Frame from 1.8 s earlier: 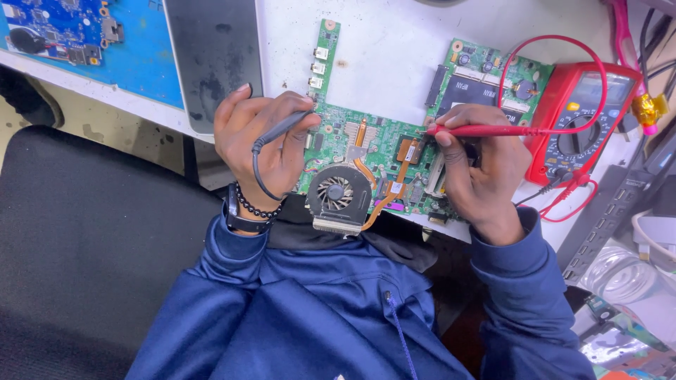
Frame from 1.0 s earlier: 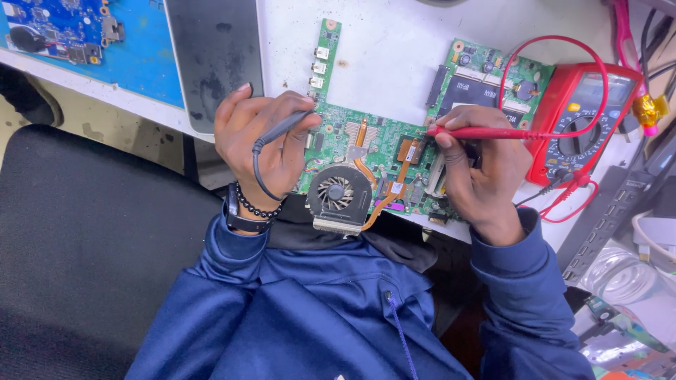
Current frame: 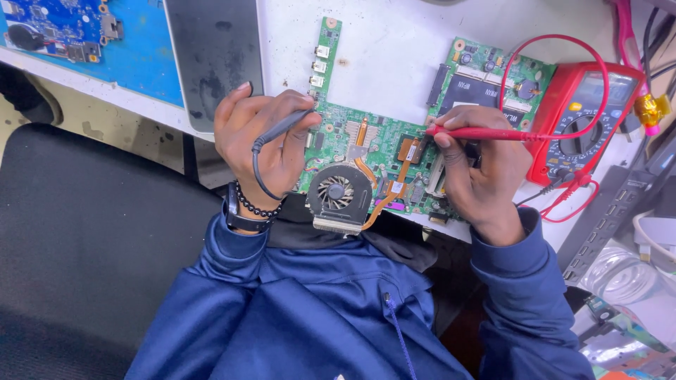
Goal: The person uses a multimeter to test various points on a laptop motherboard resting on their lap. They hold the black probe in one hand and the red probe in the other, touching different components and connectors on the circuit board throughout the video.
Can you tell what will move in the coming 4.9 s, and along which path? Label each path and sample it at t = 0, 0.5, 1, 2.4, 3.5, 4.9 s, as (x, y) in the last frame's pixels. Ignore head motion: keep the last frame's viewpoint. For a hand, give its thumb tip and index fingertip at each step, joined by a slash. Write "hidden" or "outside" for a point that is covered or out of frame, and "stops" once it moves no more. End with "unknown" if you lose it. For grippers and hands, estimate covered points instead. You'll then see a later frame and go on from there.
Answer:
red multimeter probe: (482, 134) (482, 133) (480, 132) (469, 117) outside (538, 256)
black multimeter probe: (283, 125) (283, 125) (284, 124) (300, 130) (279, 117) (270, 115)
left hand: (318, 111)/(309, 100) (318, 111)/(309, 100) (320, 112)/(309, 100) (291, 99)/(298, 102) (312, 110)/(310, 99) (307, 112)/(303, 94)
right hand: (440, 131)/(451, 125) (442, 128)/(453, 123) (439, 128)/(450, 123) (438, 123)/(454, 93) outside (525, 233)/(538, 232)

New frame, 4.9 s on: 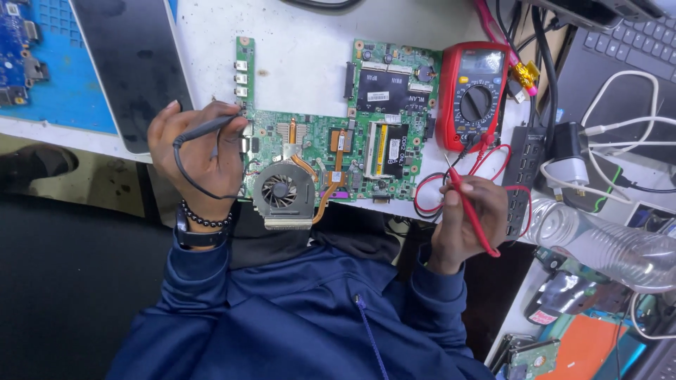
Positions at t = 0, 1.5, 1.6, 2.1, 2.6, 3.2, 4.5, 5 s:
red multimeter probe: (469, 210) (447, 203) (446, 198) (434, 200) stops
right hand: (453, 192)/(465, 190) (436, 213)/(449, 197) (441, 200)/(454, 197) (434, 193)/(438, 197) stops

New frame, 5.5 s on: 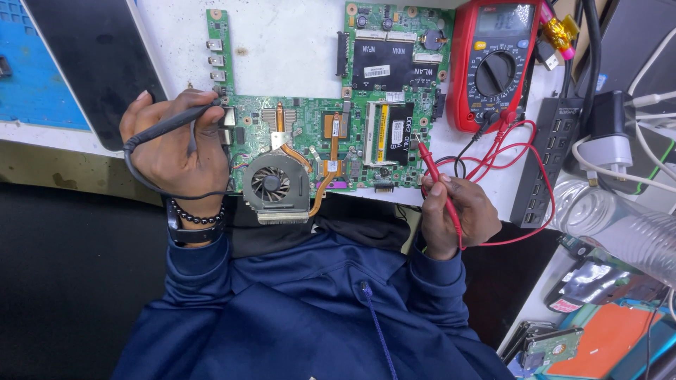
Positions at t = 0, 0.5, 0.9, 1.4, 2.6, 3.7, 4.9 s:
red multimeter probe: (440, 187) (440, 187) (439, 187) (440, 186) (447, 190) (438, 175) (464, 118)
right hand: (441, 180)/(448, 184) (440, 180)/(449, 183) (440, 180)/(449, 182) (440, 178)/(449, 181) (450, 187)/(453, 189) (417, 165)/(438, 162) (462, 115)/(468, 104)

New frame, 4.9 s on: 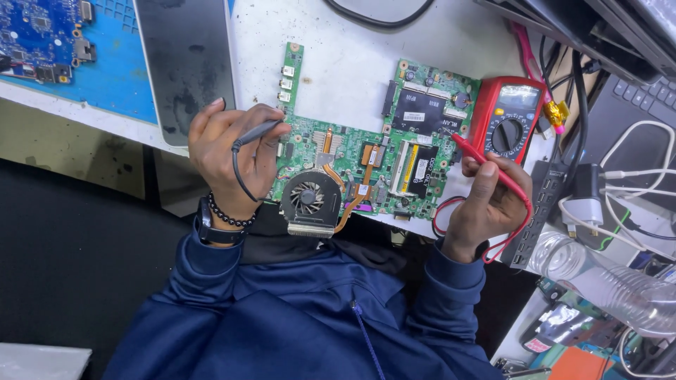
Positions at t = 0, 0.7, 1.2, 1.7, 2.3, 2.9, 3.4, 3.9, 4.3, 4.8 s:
red multimeter probe: (488, 167) (508, 182) (505, 186) (498, 185) (476, 203) (490, 216) (492, 221) (482, 223) stops
black multimeter probe: (257, 132) (254, 132) (253, 132) (252, 129) (247, 130) stops
right hand: (489, 164)/(491, 156) (504, 169)/(518, 173) (497, 179)/(508, 181) (488, 176)/(499, 179) (471, 194)/(476, 202) (481, 209)/(492, 208) (496, 224)/(495, 217) (465, 216)/(483, 218) (458, 211)/(477, 219) (457, 212)/(475, 219)

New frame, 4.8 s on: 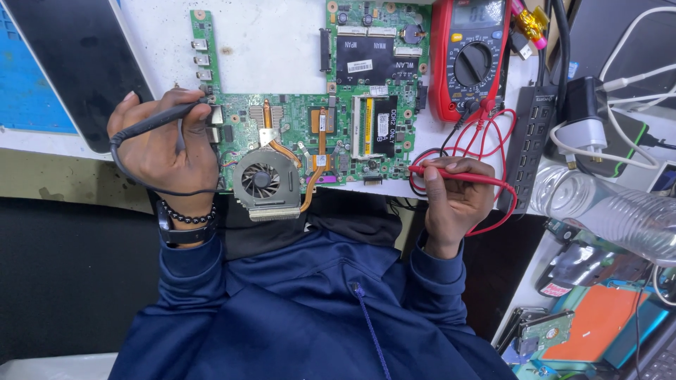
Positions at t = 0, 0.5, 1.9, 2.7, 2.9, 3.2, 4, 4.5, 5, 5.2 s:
red multimeter probe: (455, 175) (455, 176) (450, 178) (449, 179) (454, 180) (457, 184) (445, 184) (446, 186) (448, 194) (489, 229)
right hand: (430, 166)/(451, 170) (429, 165)/(452, 170) (424, 168)/(447, 172) (423, 169)/(447, 173) (429, 169)/(452, 175) (436, 169)/(457, 178) (420, 171)/(443, 175) (420, 172)/(443, 179) (420, 179)/(441, 186) (483, 213)/(490, 219)

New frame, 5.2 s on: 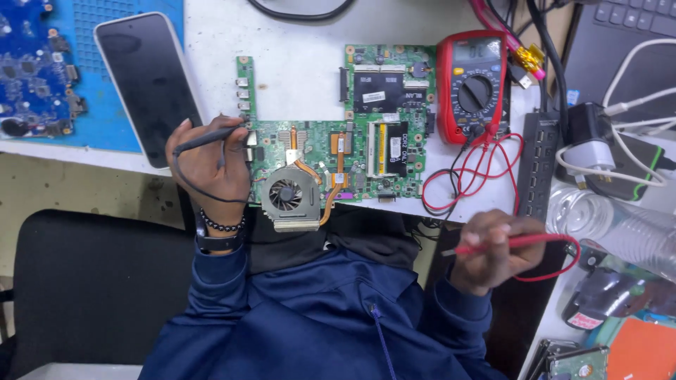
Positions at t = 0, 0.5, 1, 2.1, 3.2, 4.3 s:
red multimeter probe: (503, 244) (457, 266) (429, 218) (432, 197) stops
right hand: (496, 228)/(504, 234) (486, 250)/(432, 254) (414, 213)/(417, 204) (415, 196)/(422, 190) stops

